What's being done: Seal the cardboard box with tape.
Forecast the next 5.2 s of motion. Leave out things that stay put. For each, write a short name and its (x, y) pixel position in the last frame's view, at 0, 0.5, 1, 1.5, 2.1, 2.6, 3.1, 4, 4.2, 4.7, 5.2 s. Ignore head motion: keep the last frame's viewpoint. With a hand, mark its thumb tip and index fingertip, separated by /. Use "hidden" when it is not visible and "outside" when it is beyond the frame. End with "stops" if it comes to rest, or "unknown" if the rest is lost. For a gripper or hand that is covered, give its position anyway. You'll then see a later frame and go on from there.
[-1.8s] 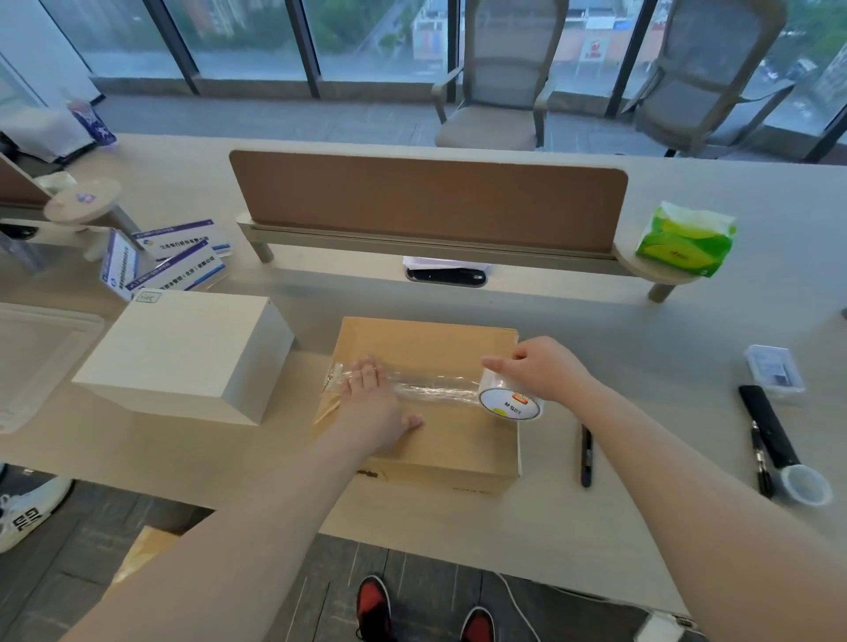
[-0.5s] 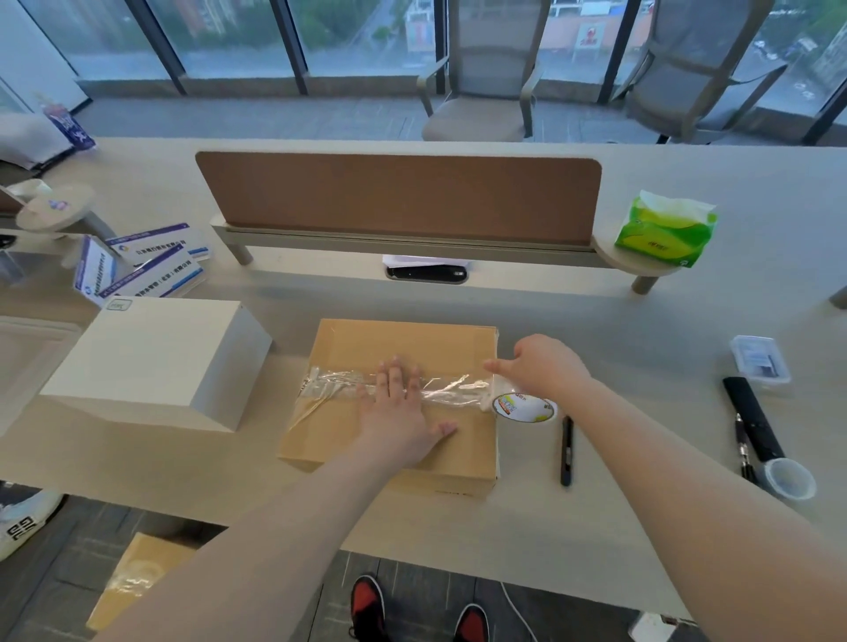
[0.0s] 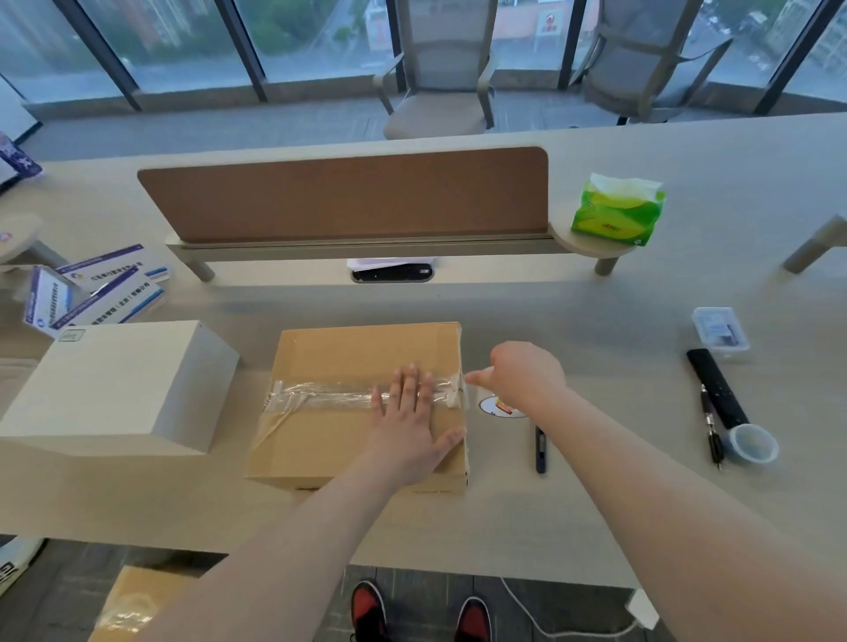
roll of clear tape: (504, 402) (503, 411) (498, 422) (490, 420) (486, 420) (495, 410) (497, 410) (507, 410) (508, 407) (509, 403) (517, 391)
thick black pen: (540, 447) (540, 447) (540, 447) (540, 447) (540, 447) (540, 447) (543, 409) (497, 429) (490, 423) (488, 410) (508, 439)
left hand: (460, 424)/(425, 370) (462, 423)/(453, 375) (467, 427)/(462, 378) (471, 426)/(465, 376) (470, 428)/(465, 381) (502, 368)/(497, 366) (511, 387)/(488, 386) (487, 395)/(490, 400) (490, 399)/(494, 402) (494, 400)/(506, 405) (500, 391)/(507, 393)
right hand: (471, 371)/(506, 384) (483, 381)/(510, 394) (470, 386)/(503, 406) (483, 395)/(485, 398) (485, 390)/(488, 387) (567, 436)/(563, 437) (553, 442)/(550, 436) (497, 434)/(494, 438) (489, 422)/(486, 436) (494, 417)/(493, 435) (516, 454)/(510, 463)

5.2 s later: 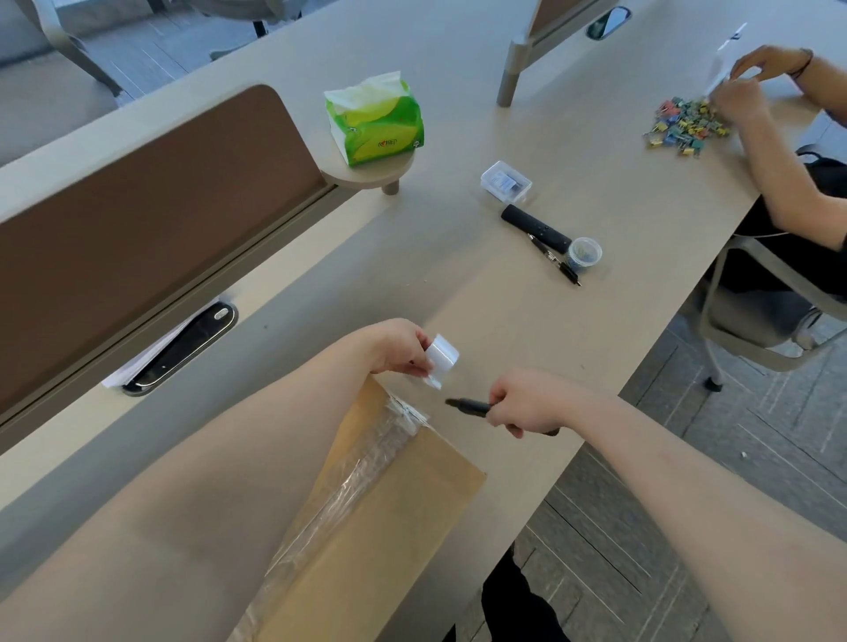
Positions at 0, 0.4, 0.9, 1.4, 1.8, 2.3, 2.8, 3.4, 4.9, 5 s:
roll of clear tape: (438, 357) (423, 293) (394, 301) (397, 315) (382, 313) (405, 306) (411, 320) (425, 296) (395, 213) (393, 212)
thick black pen: (487, 412) (416, 389) (395, 418) (406, 412) (400, 410) (469, 351) (461, 348) (484, 357) stops
left hand: (423, 370)/(431, 367) (413, 310)/(418, 299) (383, 324)/(387, 312) (386, 341)/(390, 328) (372, 340)/(377, 325) (407, 324)/(409, 311) (422, 344)/(421, 331) (421, 281)/(431, 265) (374, 174)/(375, 172) (371, 176)/(373, 173)
right hand: (503, 416)/(505, 429) (412, 405)/(418, 401) (392, 399)/(420, 430) (395, 402)/(425, 427) (395, 405)/(423, 435) (480, 366)/(473, 366) (471, 341)/(471, 334) (446, 276)/(440, 268) (390, 165)/(390, 170) (388, 166)/(389, 171)

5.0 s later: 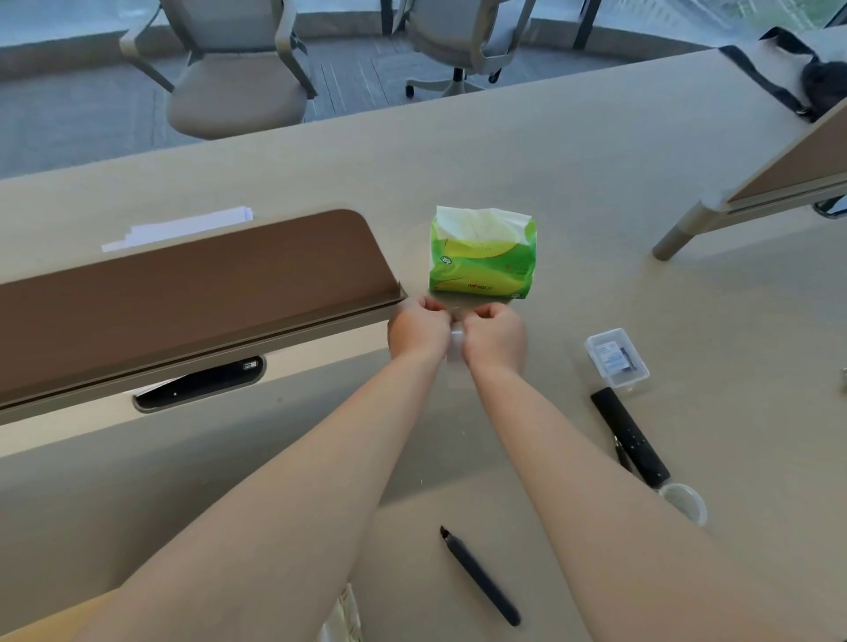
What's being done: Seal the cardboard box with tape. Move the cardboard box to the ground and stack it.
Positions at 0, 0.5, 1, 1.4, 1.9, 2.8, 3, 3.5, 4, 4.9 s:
brown cardboard box with clear tape: (331, 625) (331, 625) (331, 625) (331, 625) outside outside outside outside outside hidden
left hand: (444, 315)/(447, 314) (440, 316)/(434, 304) (406, 353)/(410, 361) (202, 564)/(209, 582) outside outside outside outside unknown
right hand: (468, 312)/(467, 318) (461, 310)/(483, 318) (479, 350)/(492, 359) (286, 547)/(297, 553) outside/(301, 638) outside outside outside unknown

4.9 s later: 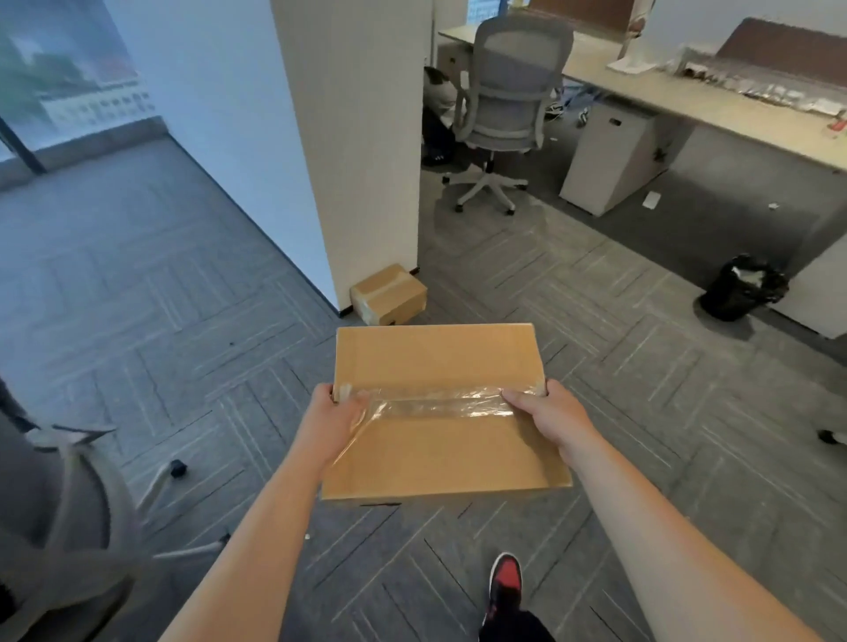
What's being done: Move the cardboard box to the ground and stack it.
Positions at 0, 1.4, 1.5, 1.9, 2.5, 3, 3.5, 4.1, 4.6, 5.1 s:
brown cardboard box with clear tape: (442, 409) (425, 242) (421, 247) (414, 274) (383, 284) (380, 286) (380, 289) (382, 287) (391, 302) (391, 302)
left hand: (365, 388)/(349, 390) (398, 189)/(389, 192) (397, 193)/(389, 194) (394, 237)/(384, 246) (380, 269)/(371, 273) (376, 272)/(365, 278) (376, 274)/(364, 279) (378, 266)/(364, 273) (379, 165)/(380, 169) (381, 149)/(383, 150)
right hand: (503, 389)/(519, 388) (451, 179)/(460, 179) (445, 183)/(454, 186) (433, 220)/(442, 221) (408, 249)/(412, 247) (408, 255)/(414, 252) (408, 256)/(414, 253) (413, 251)/(416, 246) (402, 150)/(400, 153) (380, 129)/(382, 126)

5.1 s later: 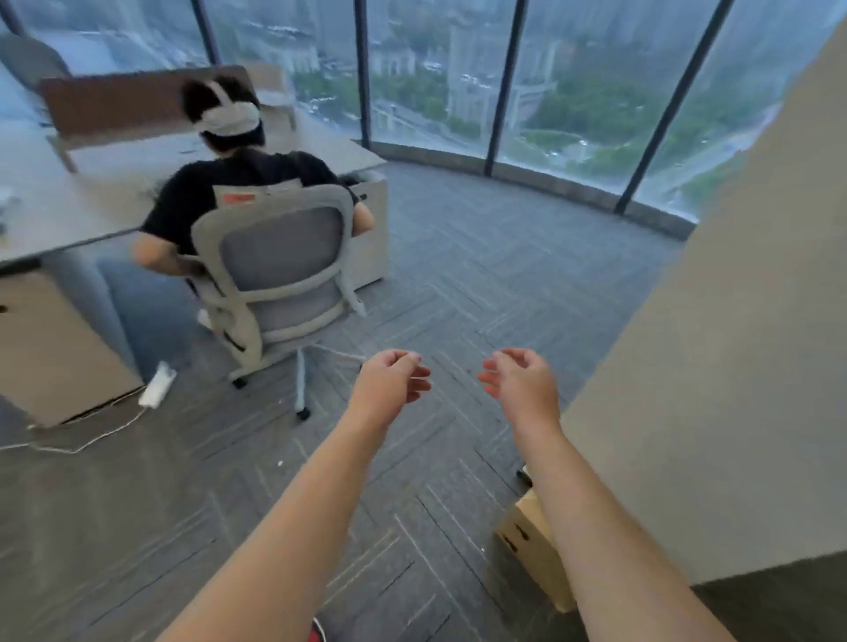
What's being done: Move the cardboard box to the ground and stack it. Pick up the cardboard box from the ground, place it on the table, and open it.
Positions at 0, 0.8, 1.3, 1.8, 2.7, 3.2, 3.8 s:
left hand: (417, 358)/(426, 364) outside outside outside outside outside outside
right hand: (495, 358)/(495, 358) outside outside outside outside outside outside

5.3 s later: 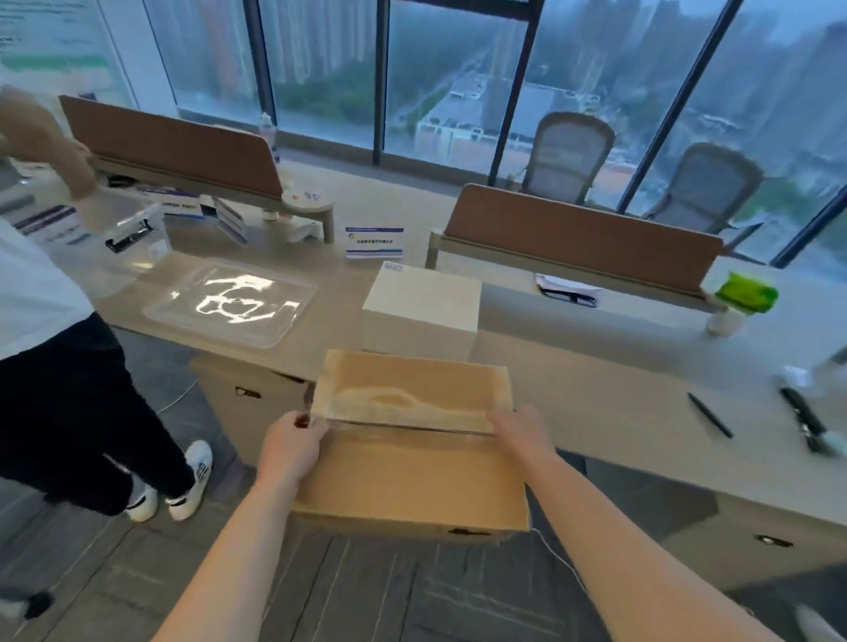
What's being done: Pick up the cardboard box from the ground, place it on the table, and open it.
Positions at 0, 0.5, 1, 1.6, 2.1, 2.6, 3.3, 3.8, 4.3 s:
brown cardboard box with torn tape marks: (413, 443) (606, 419) (618, 370) (605, 352) (601, 353) (604, 351) (616, 347) (613, 365) (616, 368)
left hand: (323, 417)/(318, 421) (543, 378)/(546, 385) (566, 343)/(556, 340) (565, 320)/(555, 323) (563, 322)/(557, 325) (565, 322)/(559, 324) (590, 327)/(577, 339) (577, 361)/(574, 365) (582, 356)/(583, 360)
right hand: (491, 415)/(496, 423) (681, 407)/(682, 408) (690, 374)/(685, 366) (669, 364)/(668, 354) (667, 364)/(663, 355) (676, 359)/(672, 367) (683, 360)/(697, 368) (674, 388)/(676, 392) (668, 367)/(667, 372)

